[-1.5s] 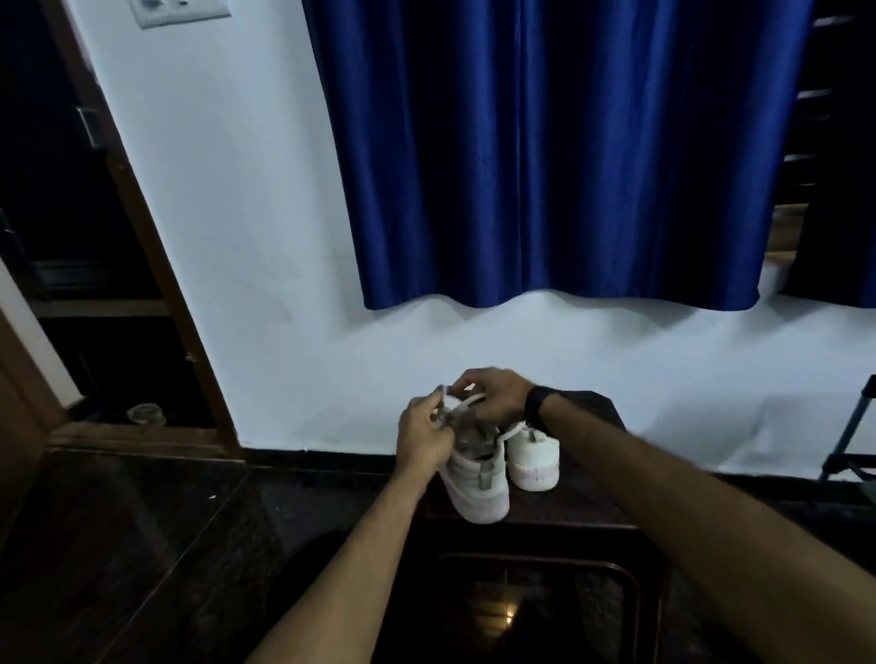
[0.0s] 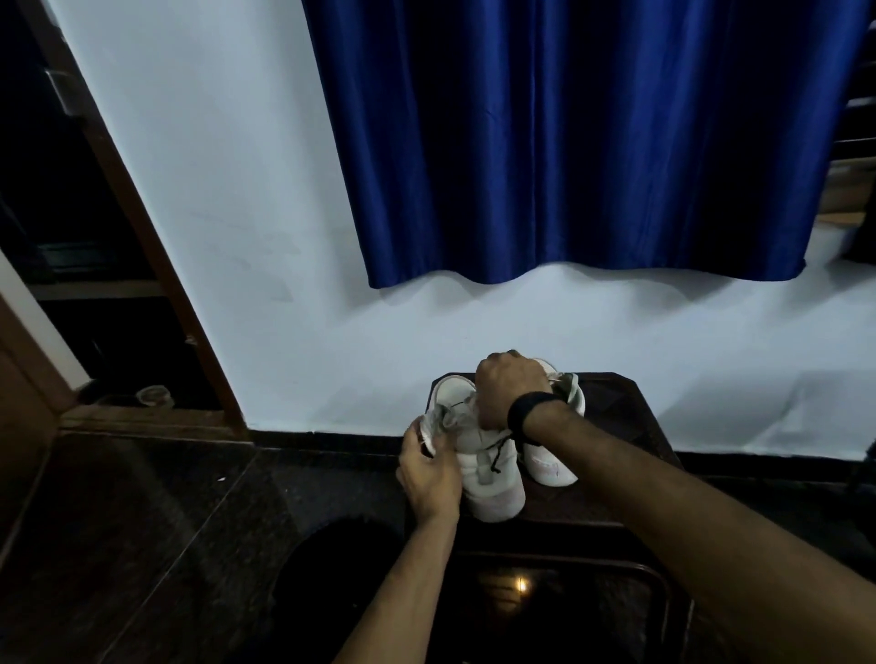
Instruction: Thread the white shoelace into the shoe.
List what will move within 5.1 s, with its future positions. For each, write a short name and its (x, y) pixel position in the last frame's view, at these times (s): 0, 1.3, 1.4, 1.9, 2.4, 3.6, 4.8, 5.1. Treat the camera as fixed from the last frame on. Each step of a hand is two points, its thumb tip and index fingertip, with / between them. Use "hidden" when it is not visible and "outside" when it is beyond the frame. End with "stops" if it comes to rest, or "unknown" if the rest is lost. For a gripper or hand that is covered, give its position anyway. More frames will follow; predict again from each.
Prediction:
white sneaker: (476, 452) (479, 456) (480, 455) (484, 458) (489, 455) (490, 458) (492, 391) (492, 391)
white shoelace: (454, 408) (457, 408) (459, 408) (480, 421) (450, 371) (507, 323) (498, 215) (504, 214)
left hand: (441, 430)/(429, 419) (450, 437)/(449, 409) (450, 436)/(449, 411) (454, 435)/(447, 409) (457, 432)/(451, 410) (470, 430)/(461, 413) (479, 33)/(510, 61) (470, 67)/(486, 73)
right hand: (482, 399)/(486, 378) (462, 404)/(465, 397) (464, 402)/(468, 396) (450, 379)/(458, 406) (432, 326)/(456, 353) (485, 231)/(502, 221) (476, 33)/(503, 56) (540, 23)/(513, 30)

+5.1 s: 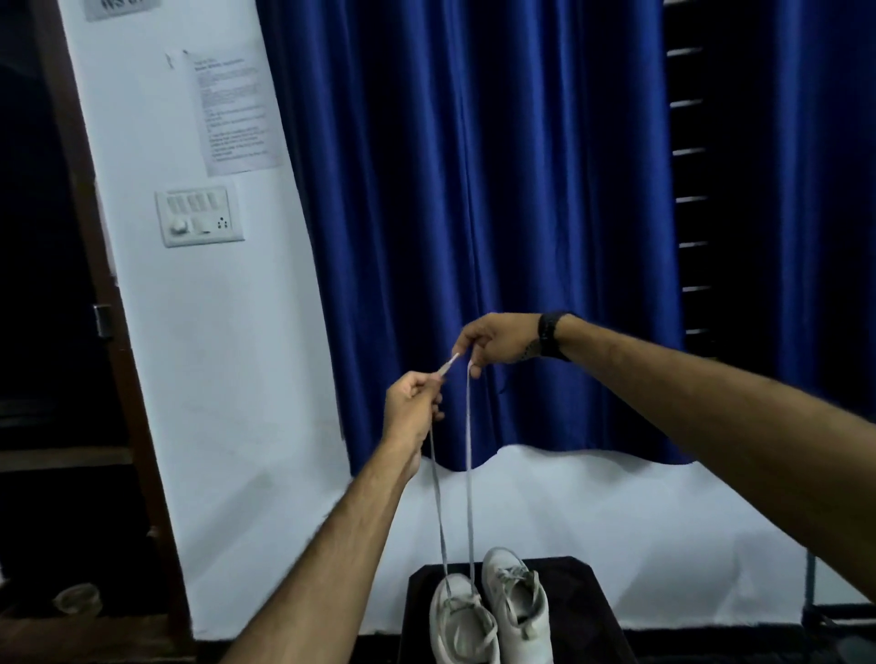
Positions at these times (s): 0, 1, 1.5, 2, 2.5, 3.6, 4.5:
white sneaker: (464, 630) (464, 630) (466, 659) (459, 638) (461, 628) (456, 626) hidden
white shoelace: (463, 472) (451, 482) (444, 484) (444, 459) (448, 444) (441, 397) hidden
left hand: (435, 379)/(445, 383) (445, 364)/(453, 368) (430, 361)/(441, 364) (430, 329)/(439, 337) (438, 303)/(448, 309) (424, 219)/(437, 230) unknown
right hand: (474, 364)/(459, 360) (445, 358)/(445, 336) (451, 587)/(463, 586) outside (461, 663)/(456, 655) (454, 660)/(441, 618) unknown

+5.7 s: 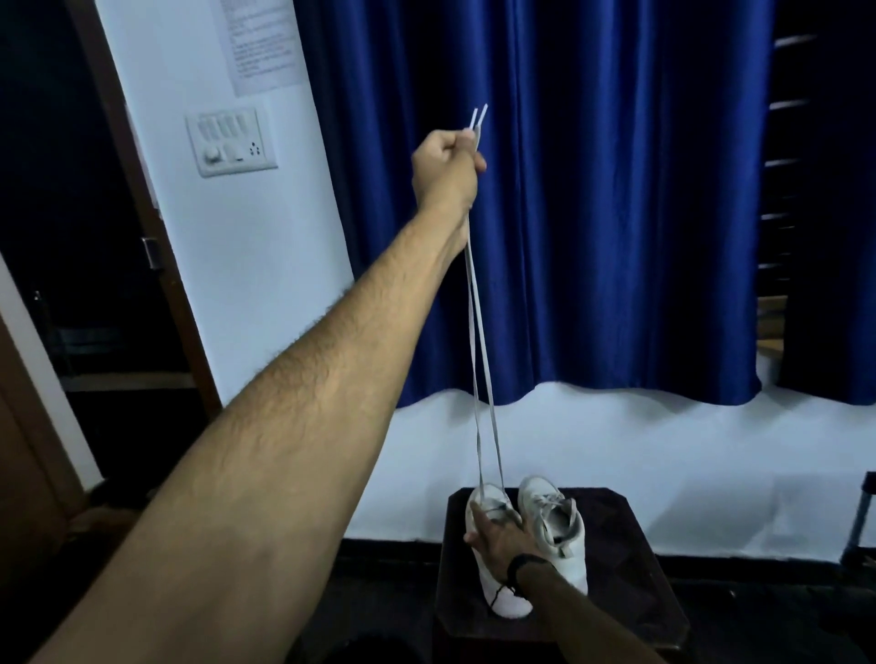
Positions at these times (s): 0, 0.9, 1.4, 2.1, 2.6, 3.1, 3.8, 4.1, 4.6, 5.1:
white shoelace: (479, 329) (475, 332) (476, 405) (513, 636) (532, 625) (521, 585) (537, 595) (539, 606) stops
left hand: (467, 139)/(477, 147) (463, 149)/(473, 160) (526, 248)/(535, 307) (479, 477)/(476, 486) (494, 490)/(495, 501) (501, 506)/(497, 502) (484, 525)/(482, 515) (474, 526)/(480, 506) (476, 523)/(479, 499) (497, 515)/(500, 504)
right hand: (470, 529)/(474, 496) (474, 484)/(486, 469) (501, 493)/(498, 499) (507, 491)/(517, 496) (503, 491)/(519, 496) (510, 460)/(516, 469) (522, 500)/(528, 505) (507, 500)/(513, 496) (528, 503)/(525, 499) (523, 495)/(522, 498)

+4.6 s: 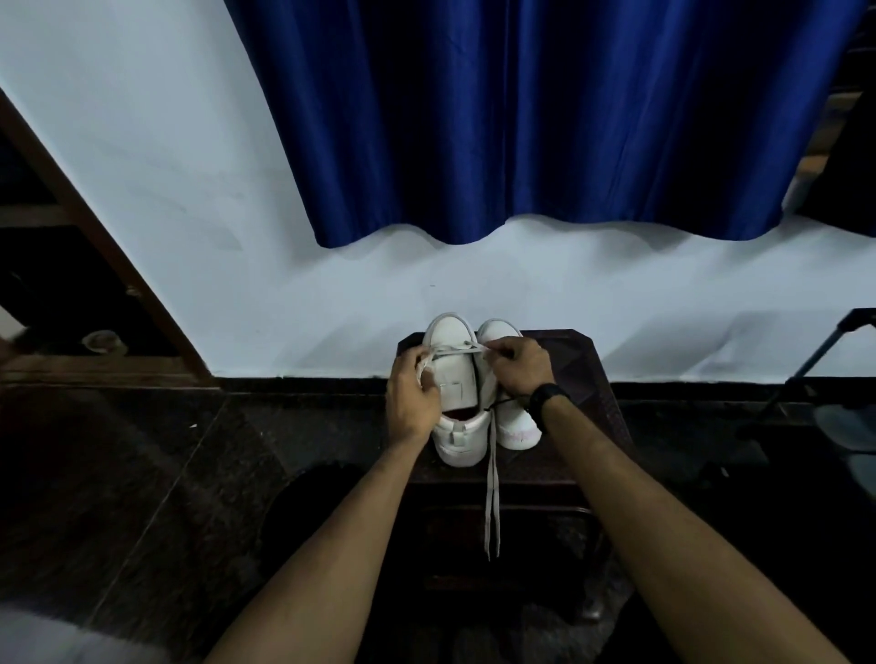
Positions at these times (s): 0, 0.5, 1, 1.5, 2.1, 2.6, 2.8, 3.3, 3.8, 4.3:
white sneaker: (456, 392) (460, 396) (457, 397) (455, 400) (455, 400) (458, 397) (458, 382) (453, 373) (460, 370) (462, 372)
white shoelace: (493, 452) (492, 450) (495, 438) (494, 431) (501, 431) (505, 446) (499, 444) (498, 451) (499, 439) (500, 441)
left hand: (425, 376)/(429, 350) (450, 366)/(454, 354) (422, 339)/(423, 357) (430, 340)/(437, 338) (418, 355)/(388, 357) (433, 376)/(428, 365) (433, 371)/(430, 356) (432, 364)/(428, 349) (428, 356)/(429, 359) (432, 355)/(433, 356)
right hand: (487, 354)/(484, 349) (481, 345)/(480, 348) (483, 345)/(479, 350) (483, 342)/(486, 357) (486, 341)/(490, 353) (470, 351)/(480, 361) (468, 358)/(464, 357) (464, 330)/(461, 336) (459, 319)/(458, 325) (469, 335)/(460, 340)

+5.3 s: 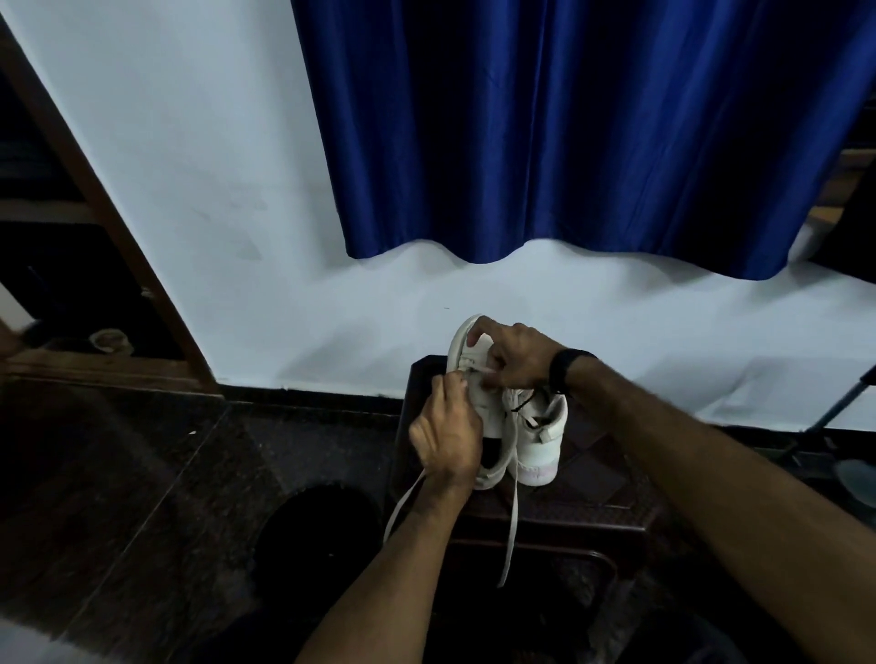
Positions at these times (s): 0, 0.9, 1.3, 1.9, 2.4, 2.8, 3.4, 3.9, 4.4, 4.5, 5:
white sneaker: (485, 403) (496, 406) (499, 410) (493, 440) (511, 489) (504, 468) (487, 426) (486, 431) (482, 438) (482, 437) (507, 488)
white shoelace: (516, 479) (519, 485) (525, 475) (544, 290) (511, 324) (524, 478) (510, 495) (507, 503) (514, 518) (514, 522) (518, 461)
left hand: (462, 384)/(458, 388) (474, 400)/(471, 391) (469, 392)/(467, 389) (492, 377)/(473, 350) (523, 389)/(530, 392) (467, 440)/(483, 432) (455, 408)/(439, 399) (455, 409)/(424, 393) (456, 403)/(445, 401) (462, 407)/(457, 402) (485, 316)/(471, 342)
right hand: (486, 382)/(475, 347) (488, 375)/(491, 365) (476, 387)/(508, 399) (504, 229)/(497, 295) (539, 299)/(581, 331) (535, 391)/(551, 398) (497, 383)/(497, 382) (498, 396)/(498, 390) (484, 413)/(497, 400) (486, 418)/(497, 411) (508, 325)/(501, 369)

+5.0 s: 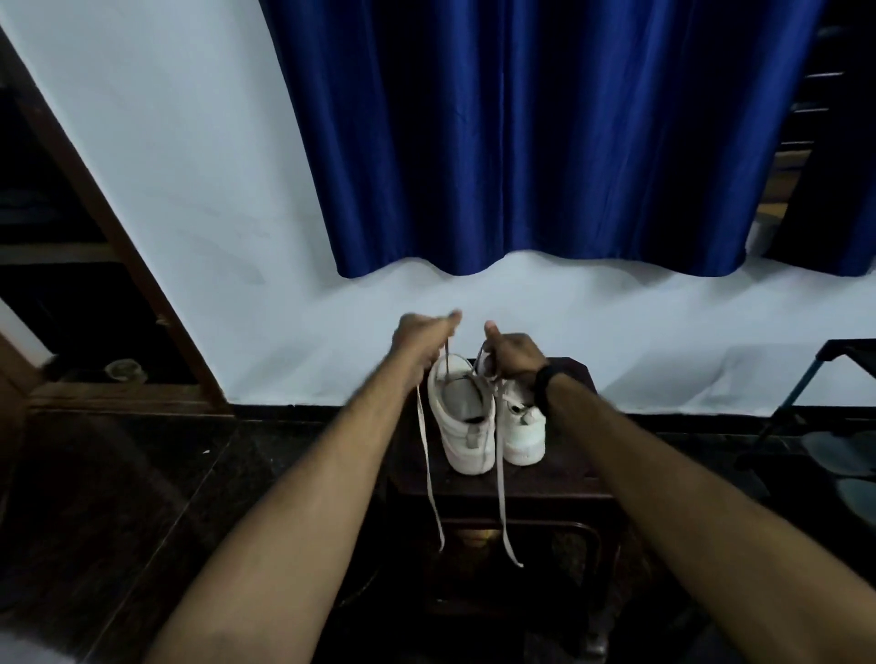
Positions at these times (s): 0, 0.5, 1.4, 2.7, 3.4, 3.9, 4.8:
white shoelace: (498, 438) (463, 277) (464, 197) (544, 255) (487, 464) (492, 478) (492, 478)
left hand: (461, 314)/(451, 337) (432, 133)/(426, 154) outside outside (438, 344)/(421, 345) (446, 389)/(434, 382) (444, 407)/(436, 383)
right hand: (483, 321)/(480, 359) (495, 132)/(498, 167) outside outside (469, 361)/(481, 359) (465, 391)/(468, 377) (483, 386)/(482, 381)

